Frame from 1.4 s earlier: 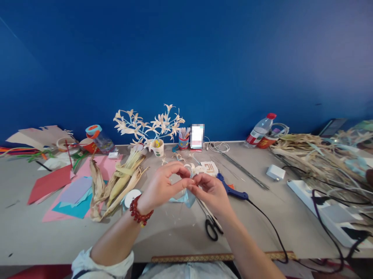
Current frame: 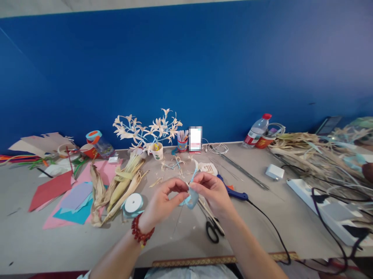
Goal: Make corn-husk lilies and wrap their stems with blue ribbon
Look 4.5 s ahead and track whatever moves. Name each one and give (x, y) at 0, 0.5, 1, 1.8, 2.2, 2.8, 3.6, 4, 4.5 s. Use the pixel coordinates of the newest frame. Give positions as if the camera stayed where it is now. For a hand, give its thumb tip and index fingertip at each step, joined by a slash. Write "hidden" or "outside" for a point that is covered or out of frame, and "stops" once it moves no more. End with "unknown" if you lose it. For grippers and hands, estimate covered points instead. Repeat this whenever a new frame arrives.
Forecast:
corn-husk lily with blue-wrapped stem: (195, 168) (195, 169) (197, 175) (195, 175) (185, 175) (177, 177) (171, 173) (170, 172) (166, 173)
light blue ribbon trailing from its spool: (189, 200) (189, 199) (189, 201) (183, 204) (182, 201) (181, 200) (177, 200) (176, 198) (178, 216)
left hand: (188, 193)/(187, 191) (186, 191)/(188, 192) (186, 194)/(186, 193) (185, 189)/(188, 188) (182, 187)/(184, 186) (180, 185)/(181, 188) (175, 184)/(174, 184) stops
right hand: (191, 185)/(196, 186) (189, 186)/(194, 186) (191, 191)/(194, 191) (187, 190)/(194, 192) (183, 188)/(190, 192) (184, 187)/(187, 190) (179, 193)/(184, 192) (184, 190)/(186, 192) (181, 189)/(182, 188)

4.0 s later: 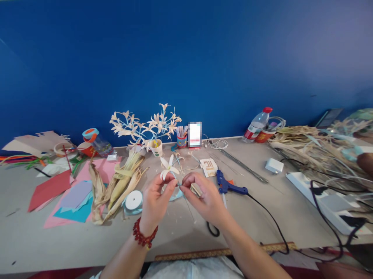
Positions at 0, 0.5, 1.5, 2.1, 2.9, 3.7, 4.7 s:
corn-husk lily with blue-wrapped stem: (170, 169) (165, 170) (166, 176) (165, 176) (171, 173) (173, 169) (174, 169)
light blue ribbon trailing from its spool: (177, 195) (179, 213) stops
left hand: (174, 180)/(173, 180) (174, 180)/(174, 180) (177, 186)/(177, 186) (178, 188)/(177, 192) (179, 189)/(179, 192) (179, 186)/(179, 190) (179, 185)/(181, 190)
right hand: (184, 187)/(186, 189) (181, 185)/(183, 185) (183, 187)/(184, 192) (184, 189)/(188, 195) (184, 193)/(185, 198) (184, 190)/(186, 195) (182, 191)/(185, 194)

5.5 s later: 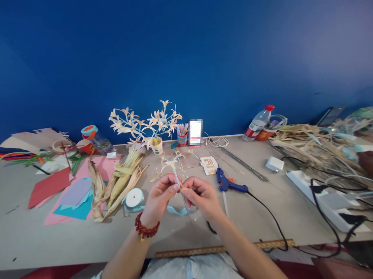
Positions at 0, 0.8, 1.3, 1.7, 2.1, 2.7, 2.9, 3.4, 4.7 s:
corn-husk lily with blue-wrapped stem: (173, 167) (173, 170) (165, 174) (163, 165) (171, 162) (176, 159) (178, 160) stops
small corn-husk lily with blue-wrapped stem: (193, 153) (193, 153) (193, 153) (193, 153) (194, 152) (195, 153) (190, 158) (192, 160) (187, 161)
light blue ribbon trailing from its spool: (180, 212) (181, 216) (178, 213) (175, 200) (179, 197) (182, 198) (184, 200) stops
left hand: (179, 185)/(178, 187) (180, 191)/(178, 192) (170, 191)/(170, 194) (166, 183)/(167, 185) (174, 181)/(174, 183) (180, 176)/(179, 178) (183, 179)/(182, 180) (184, 182)/(183, 183) (186, 182)/(185, 183)
right hand: (182, 188)/(184, 193) (181, 192)/(185, 197) (177, 193)/(181, 199) (199, 180)/(199, 184) (194, 154)/(195, 152) (193, 164)/(197, 166) (191, 173)/(195, 174) (190, 174)/(194, 176) (188, 174)/(192, 180)

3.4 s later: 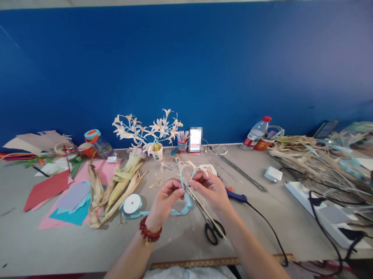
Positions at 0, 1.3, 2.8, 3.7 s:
corn-husk lily with blue-wrapped stem: (180, 167) (180, 168) (180, 168) (172, 167)
small corn-husk lily with blue-wrapped stem: (192, 168) (187, 169) (185, 168) (178, 166)
right hand: (189, 181)/(193, 184) (187, 182)/(191, 187) (185, 183)/(190, 189) (183, 195)/(185, 193)

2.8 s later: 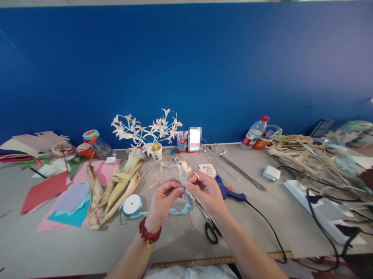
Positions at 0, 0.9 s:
corn-husk lily with blue-wrapped stem: (180, 168) (172, 167)
small corn-husk lily with blue-wrapped stem: (185, 168) (178, 166)
right hand: (186, 183)/(190, 189) (183, 195)/(185, 193)

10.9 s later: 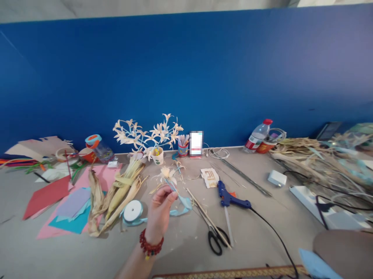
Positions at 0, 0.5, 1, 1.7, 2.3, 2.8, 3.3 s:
corn-husk lily with blue-wrapped stem: (166, 175) (167, 175) (168, 173) (173, 175) (173, 176) (173, 180) (174, 182)
small corn-husk lily with blue-wrapped stem: (171, 174) (173, 173) (174, 171) (179, 173) (178, 174) (178, 178) (178, 180)
left hand: (176, 192)/(174, 190) (177, 192)/(174, 190) (177, 191)/(175, 189) (183, 193)/(181, 190) (182, 193)/(179, 191) (184, 195)/(180, 192) (185, 197)/(182, 195)

